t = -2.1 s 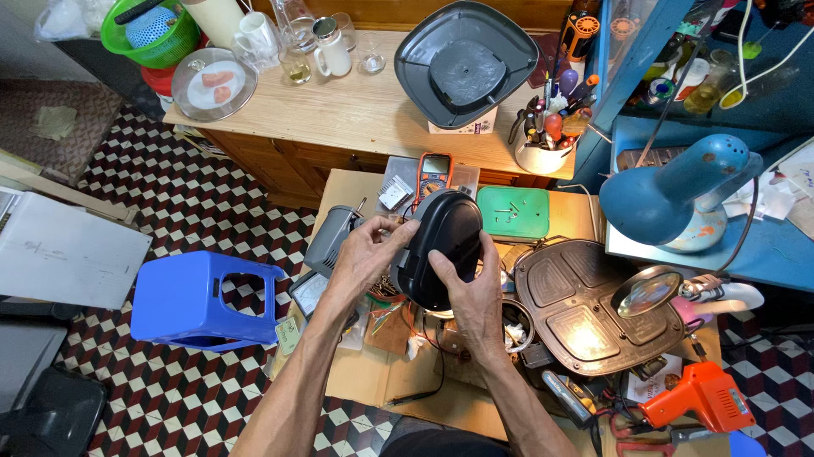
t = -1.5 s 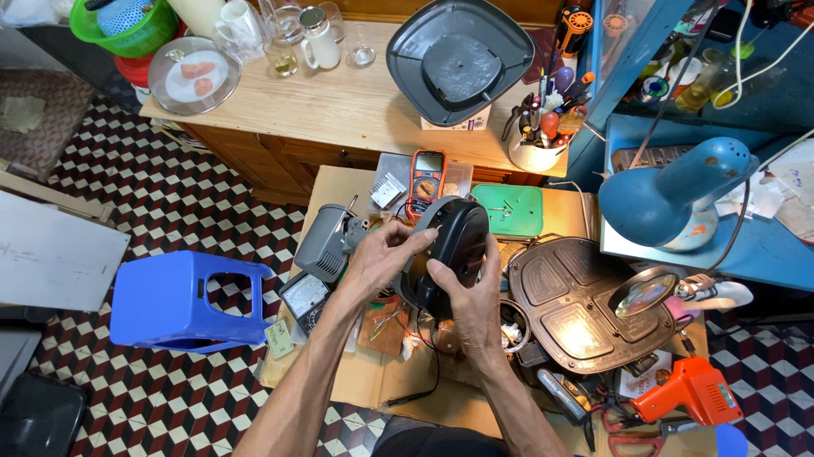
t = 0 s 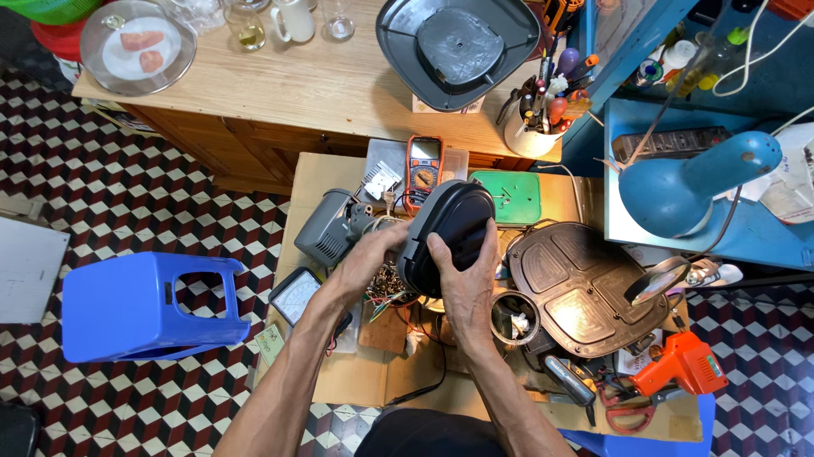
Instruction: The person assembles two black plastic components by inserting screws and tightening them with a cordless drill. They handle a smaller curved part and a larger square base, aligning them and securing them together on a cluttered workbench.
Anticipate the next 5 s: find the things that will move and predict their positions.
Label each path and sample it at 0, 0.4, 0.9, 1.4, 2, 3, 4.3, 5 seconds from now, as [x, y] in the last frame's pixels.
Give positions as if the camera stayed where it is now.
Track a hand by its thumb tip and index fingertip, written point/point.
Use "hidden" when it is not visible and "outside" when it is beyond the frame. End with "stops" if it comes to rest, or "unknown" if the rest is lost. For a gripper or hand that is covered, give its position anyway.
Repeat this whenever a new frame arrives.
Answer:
black and grey oval plastic housing: [448, 235] [452, 229] [456, 235] [448, 208] [437, 186] [425, 176] [434, 232] [439, 230]
left hand: [403, 229]/[424, 218] [443, 262]/[425, 210] [444, 258]/[431, 219] [427, 217]/[415, 194] [411, 188]/[398, 169] [306, 239]/[316, 222] [445, 200]/[429, 193] [442, 212]/[427, 196]
right hand: [432, 242]/[492, 224] [444, 236]/[499, 219] [502, 216]/[474, 208] [495, 192]/[468, 182] [483, 171]/[454, 167] [454, 182]/[437, 191] [471, 227]/[446, 218] [470, 197]/[458, 202]

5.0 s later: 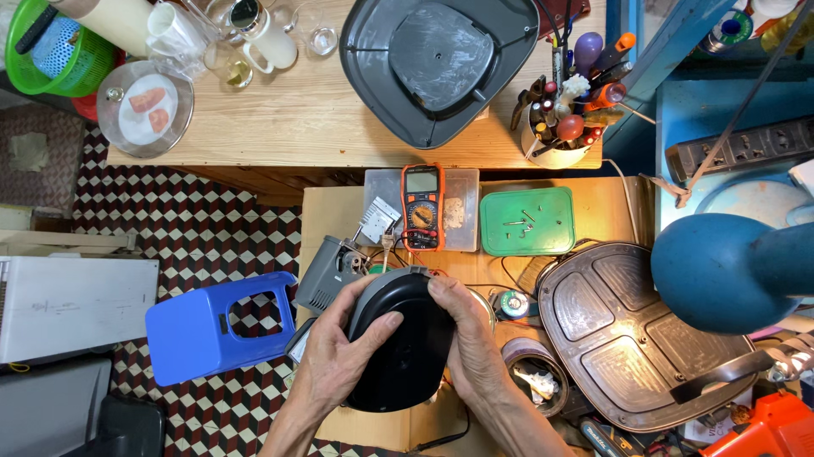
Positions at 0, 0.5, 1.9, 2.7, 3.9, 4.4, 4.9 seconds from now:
black and grey oval plastic housing: [398, 339] [398, 342] [414, 347] [419, 357] [424, 354] [415, 346] [418, 344]
left hand: [396, 320]/[386, 284] [407, 297]/[394, 290] [402, 291]/[420, 277] [393, 285]/[416, 272] [403, 283]/[419, 267] [397, 286]/[418, 269] [400, 294]/[415, 275]
right hand: [437, 288]/[428, 287] [440, 292]/[420, 286] [367, 360]/[483, 307] [434, 357]/[519, 323] [390, 372]/[471, 312] [384, 353]/[468, 304] [380, 354]/[471, 312]

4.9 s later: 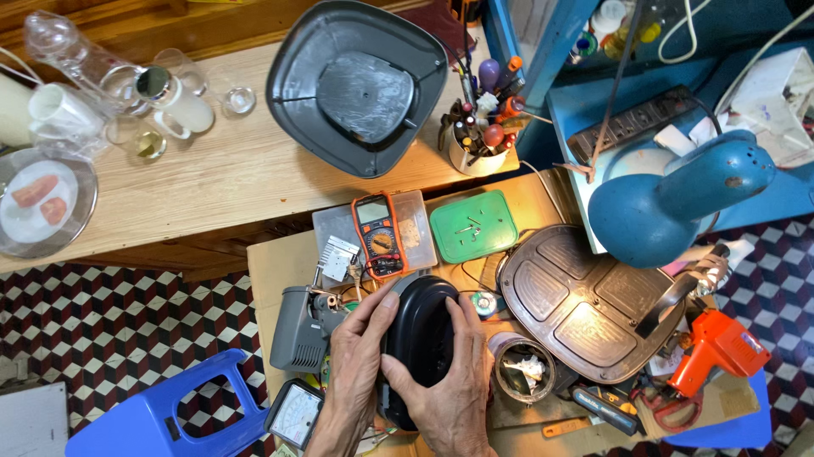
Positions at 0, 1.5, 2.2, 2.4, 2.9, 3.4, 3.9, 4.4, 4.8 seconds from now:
black and grey oval plastic housing: [417, 343] [418, 346] [414, 337] [415, 340] [401, 313] [323, 303] [301, 301] [287, 309] [288, 307]
left hand: [390, 301]/[397, 284] [385, 308]/[398, 293] [414, 324]/[398, 291] [410, 316]/[394, 284] [395, 320]/[381, 281] [278, 348]/[280, 319] [252, 346]/[262, 319] [238, 354]/[249, 324] [247, 360]/[248, 325]
right hand: [385, 363]/[456, 301] [396, 362]/[456, 297] [401, 359]/[455, 290] [471, 295]/[442, 289] [453, 270]/[424, 267] [382, 309]/[362, 301] [356, 324]/[342, 323] [367, 334]/[337, 339] [362, 333]/[337, 331]

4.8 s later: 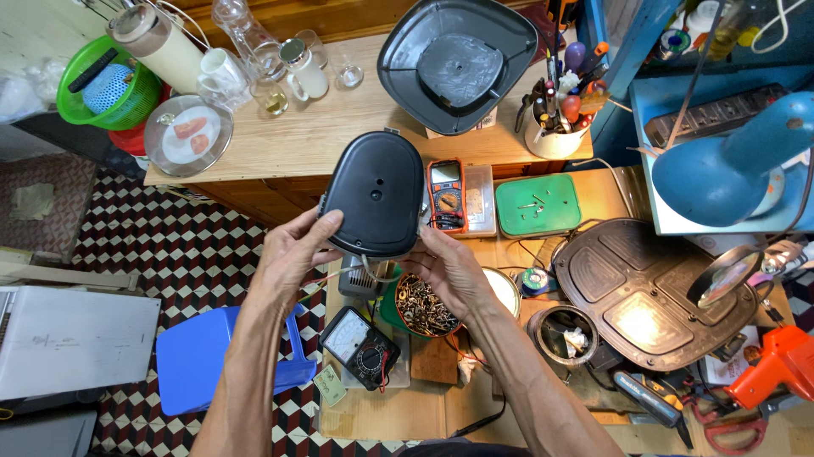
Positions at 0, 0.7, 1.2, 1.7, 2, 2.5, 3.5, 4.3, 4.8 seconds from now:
black and grey oval plastic housing: [374, 193] [428, 201] [454, 209] [462, 236] [455, 236] [458, 222] [475, 248] [477, 252] [457, 246]
small silver screw: hidden hidden hidden hidden hidden hidden hidden [529, 301] [482, 244]
left hand: [339, 217]/[338, 207] [399, 222]/[375, 196] [449, 224]/[420, 223] [460, 252]/[424, 243] [451, 255]/[420, 240] [448, 241]/[424, 222] [467, 266]/[449, 244] [467, 267]/[443, 241] [442, 261]/[425, 238]
right hand: [426, 230]/[405, 228] [462, 239]/[458, 220] [544, 248]/[536, 245] [558, 218]/[556, 212] [541, 236]/[534, 229] [583, 381]/[572, 342] [571, 381]/[578, 374] [534, 321]/[535, 309] [491, 250]/[488, 241]

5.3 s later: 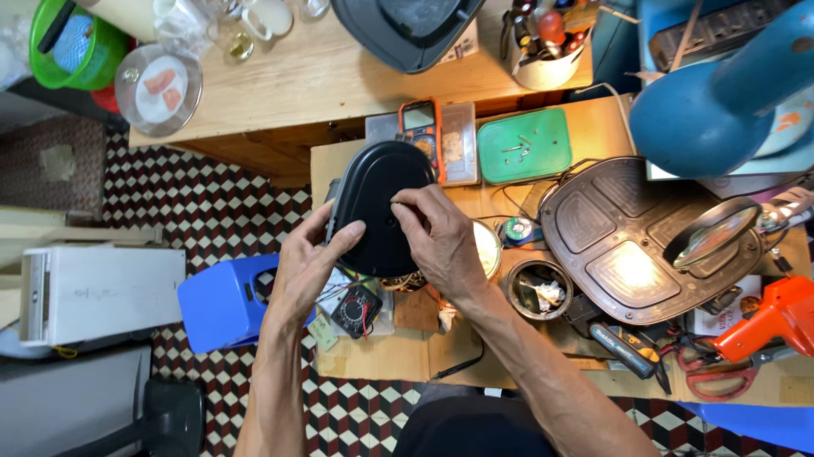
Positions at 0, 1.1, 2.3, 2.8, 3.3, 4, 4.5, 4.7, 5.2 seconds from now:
black and grey oval plastic housing: [384, 208] [396, 195] [387, 219] [389, 218] [395, 219] [409, 211] [409, 214] [416, 214] [423, 212]
small silver screw: [392, 203] [396, 261] [408, 230] [403, 230] [425, 212] [415, 278] [411, 283] hidden hidden
left hand: [360, 231]/[352, 204] [384, 217]/[362, 197] [376, 242]/[354, 215] [376, 241]/[356, 215] [384, 243]/[363, 220] [398, 239]/[374, 214] [399, 237]/[370, 210] [405, 237]/[372, 210] [411, 237]/[377, 214]
right hand: [397, 208]/[398, 201] [403, 268]/[406, 257] [417, 232]/[417, 225] [409, 234]/[415, 226] [432, 222]/[431, 210] [424, 287]/[423, 281] [415, 285]/[417, 280] [418, 294]/[422, 282] [424, 283]/[431, 284]

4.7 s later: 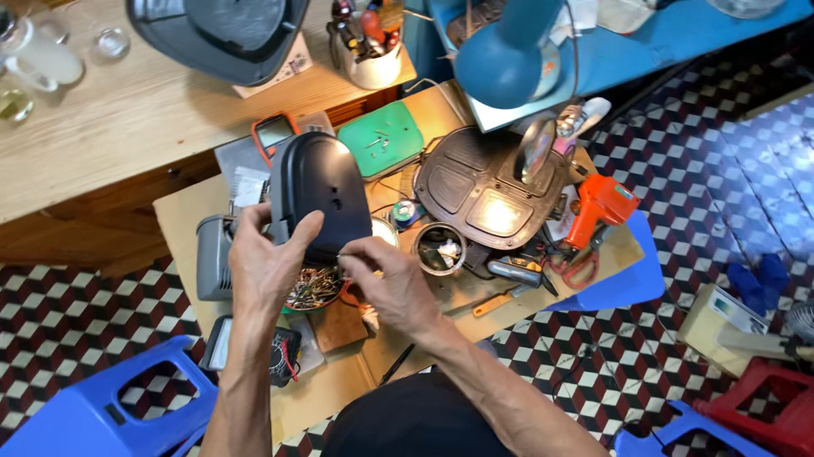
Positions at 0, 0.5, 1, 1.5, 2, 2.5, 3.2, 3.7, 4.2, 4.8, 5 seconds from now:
small silver screw: hidden hidden hidden hidden hidden hidden hidden [396, 253] [392, 213] [385, 213] [371, 238]
left hand: [318, 217]/[276, 210] [323, 216]/[282, 212] [319, 214]/[283, 211] [319, 218]/[281, 212] [316, 216]/[276, 208] [317, 214]/[278, 209] [322, 214]/[282, 207] [330, 206]/[291, 202] stops
right hand: [346, 262]/[346, 253] [348, 253]/[354, 253] [344, 248]/[358, 254] [441, 295]/[441, 292] [460, 274]/[463, 279] [454, 272]/[461, 273] [460, 274]/[463, 279] [409, 251]/[401, 252] [412, 215]/[399, 216] [404, 218]/[389, 215] [385, 232]/[376, 236]

